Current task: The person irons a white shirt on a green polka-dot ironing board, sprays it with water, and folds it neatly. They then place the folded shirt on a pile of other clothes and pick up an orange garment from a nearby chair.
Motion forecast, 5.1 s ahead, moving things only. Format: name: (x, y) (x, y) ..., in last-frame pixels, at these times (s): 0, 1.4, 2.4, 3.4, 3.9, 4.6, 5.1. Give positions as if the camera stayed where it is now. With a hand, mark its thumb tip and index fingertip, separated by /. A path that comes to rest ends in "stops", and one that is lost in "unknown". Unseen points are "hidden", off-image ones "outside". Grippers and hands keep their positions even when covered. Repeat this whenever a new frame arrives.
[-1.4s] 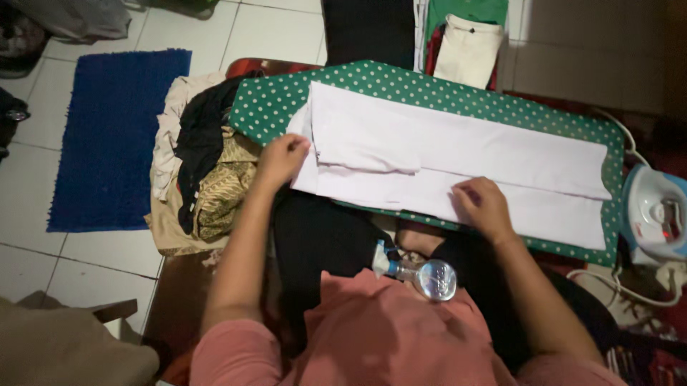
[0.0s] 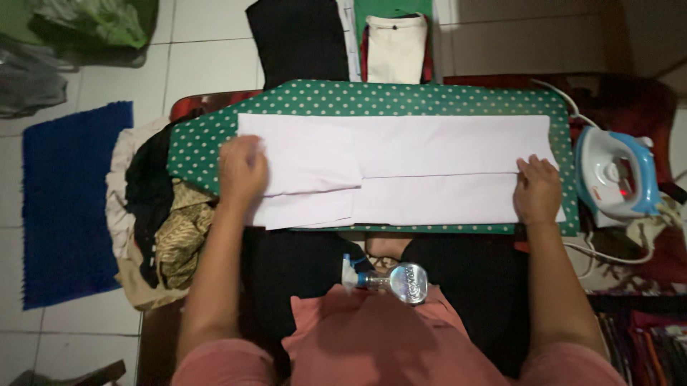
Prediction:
white collared shirt with badge: (397, 172) (390, 173) (397, 172) (372, 169) (374, 170) (413, 172) (422, 180)
left hand: (260, 152)/(258, 141) (353, 161)/(347, 135) (217, 161)/(224, 158) (233, 163)/(244, 144) (232, 167)/(249, 147) (344, 134)/(373, 114) (460, 154)/(450, 145)
right hand: (522, 173)/(519, 163) (418, 159)/(424, 136) (264, 226)/(258, 176) (401, 113)/(391, 100) (352, 173)/(357, 143) (415, 121)/(373, 95) (510, 153)/(474, 140)

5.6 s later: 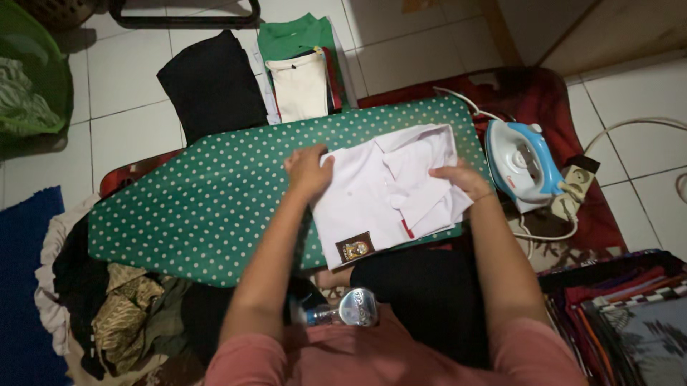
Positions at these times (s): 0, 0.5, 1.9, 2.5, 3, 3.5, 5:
white collared shirt with badge: (389, 193) (374, 197) (374, 183) (374, 183) (361, 189) (369, 191) (333, 170)
blue and white iron: (522, 162) (522, 162) (522, 162) (522, 162) (522, 162) (522, 162) (440, 176)
left hand: (333, 159)/(326, 148) (313, 168)/(306, 165) (340, 246)/(340, 237) (339, 246)/(342, 236) (333, 206)/(329, 187) (357, 184)/(341, 156) (289, 191)/(284, 172)
right hand: (431, 173)/(429, 158) (430, 174)/(430, 156) (468, 196)/(481, 170) (470, 196)/(477, 180) (440, 164)/(448, 150) (371, 176)/(381, 151) (447, 174)/(474, 159)

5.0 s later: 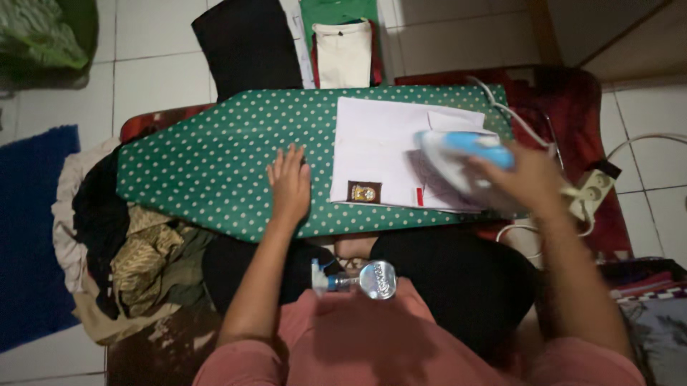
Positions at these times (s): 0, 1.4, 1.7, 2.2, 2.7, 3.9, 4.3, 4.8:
blue and white iron: (467, 163) (462, 156) (440, 173) (436, 180) (382, 167) (369, 87) (364, 79) (362, 72)
left hand: (310, 167)/(305, 148) (354, 169)/(359, 151) (352, 174)/(358, 157) (351, 174)/(356, 156) (343, 179)/(335, 153) (349, 160)/(343, 126) (327, 129)/(324, 112) (325, 56)/(330, 53)
right hand: (472, 163)/(497, 152) (466, 159)/(490, 140) (445, 184)/(468, 167) (444, 196)/(463, 176) (384, 172)/(412, 159) (371, 92)/(391, 75) (369, 89)/(384, 67) (362, 86)/(384, 69)

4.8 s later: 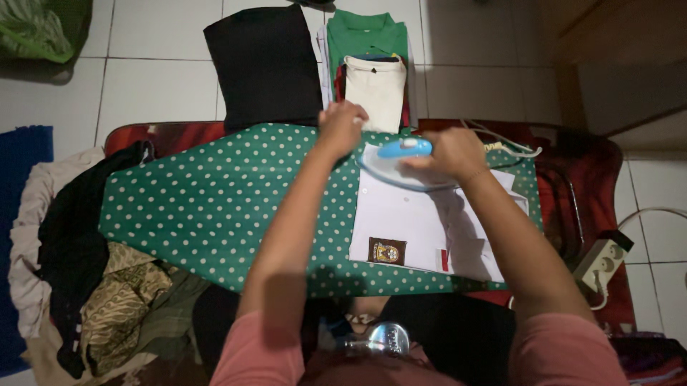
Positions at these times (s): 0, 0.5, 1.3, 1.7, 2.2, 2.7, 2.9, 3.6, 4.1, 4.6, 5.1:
white collared shirt with badge: (432, 217) (432, 217) (432, 217) (432, 217) (432, 217) (432, 217) (432, 217) (432, 217) (432, 217) (458, 275) (430, 258)
blue and white iron: (408, 162) (398, 170) (467, 182) (409, 171) (478, 177) (501, 164) (468, 198) (472, 278) (572, 256) (561, 231) (565, 226)
left hand: (361, 126)/(367, 123) (355, 184)/(351, 172) (362, 211)/(353, 197) (361, 213)/(352, 198) (357, 213)/(348, 197) (358, 221)/(349, 205) (360, 221)/(351, 206) (363, 230)/(349, 209) (347, 251)/(335, 230) (382, 223)/(380, 202) (377, 199)/(379, 192)
right hand: (402, 165)/(424, 146) (390, 170)/(422, 160) (476, 189)/(494, 162) (416, 186)/(437, 164) (484, 187)/(509, 169) (512, 163)/(541, 160) (480, 213)/(509, 195) (494, 308)/(515, 278) (582, 261)/(618, 266) (583, 223)/(606, 240) (594, 216)/(627, 220)

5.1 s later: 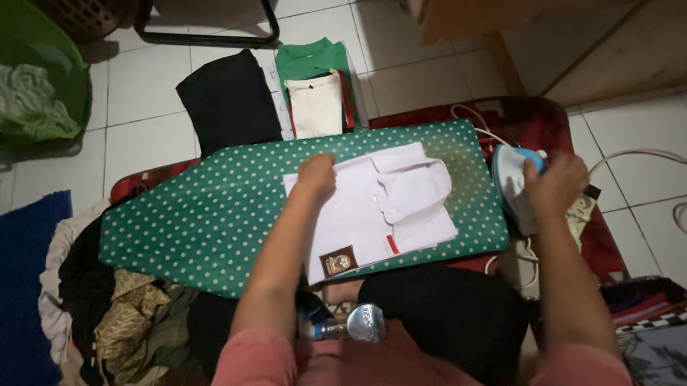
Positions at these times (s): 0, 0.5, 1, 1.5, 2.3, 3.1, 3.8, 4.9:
white collared shirt with badge: (370, 212) (327, 187) (323, 188) (253, 87) (211, 23) (222, 27) stops
blue and white iron: (517, 182) (550, 159) (550, 159) (550, 159) (550, 159) (550, 159) (550, 159) hidden
left hand: (327, 171)/(330, 166) (283, 184)/(279, 181) (278, 190)/(284, 160) (195, 98)/(197, 67) (166, 51)/(141, 40) (206, 154)/(179, 133) (114, 183)/(71, 161) outside
right hand: (524, 162)/(553, 160) (382, 190)/(393, 204) (364, 189)/(362, 169) (285, 56)/(275, 35) (253, 33)/(267, 8) (253, 126)/(249, 113) (226, 156)/(224, 143) (14, 22)/(16, 19)

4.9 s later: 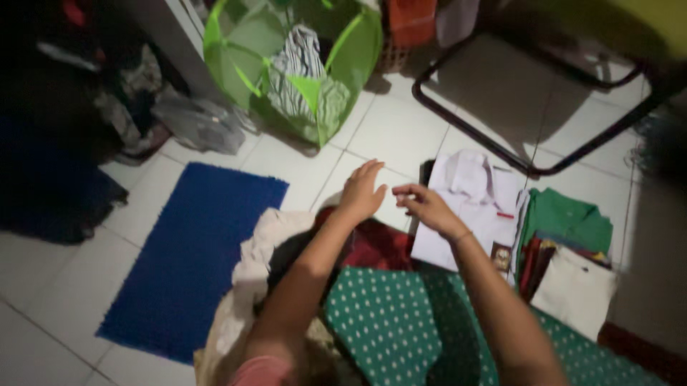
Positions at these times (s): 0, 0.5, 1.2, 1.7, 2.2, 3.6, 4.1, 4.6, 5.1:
green mesh laundry basket: (292, 64) (303, 101) (309, 175) (312, 187) (311, 183) (314, 199) (313, 219) (331, 229) (345, 255)
striped black and white garment: (303, 75) (303, 75) (306, 176) (281, 260) stops
black garment: hidden (331, 90) (331, 90) (318, 210) (301, 222) (315, 260) stops
grey-blue garment: hidden hidden (316, 141) (316, 141) (316, 141) (318, 239) (333, 232) (316, 217) (316, 217)
left hand: (383, 184)/(379, 159) (334, 175)/(334, 175) (315, 209)/(314, 200) (271, 181)/(279, 156) (269, 182)/(284, 152) (290, 192)/(296, 158) (299, 203)/(295, 177) (401, 241)/(402, 213) (469, 306)/(469, 271)
right hand: (401, 201)/(395, 194) (384, 201)/(381, 200) (329, 227)/(332, 211) (327, 199)/(354, 180) (304, 211)/(308, 210) (295, 213)/(293, 205) (337, 254)/(331, 247) (433, 274)/(424, 267) (491, 311)/(476, 298)

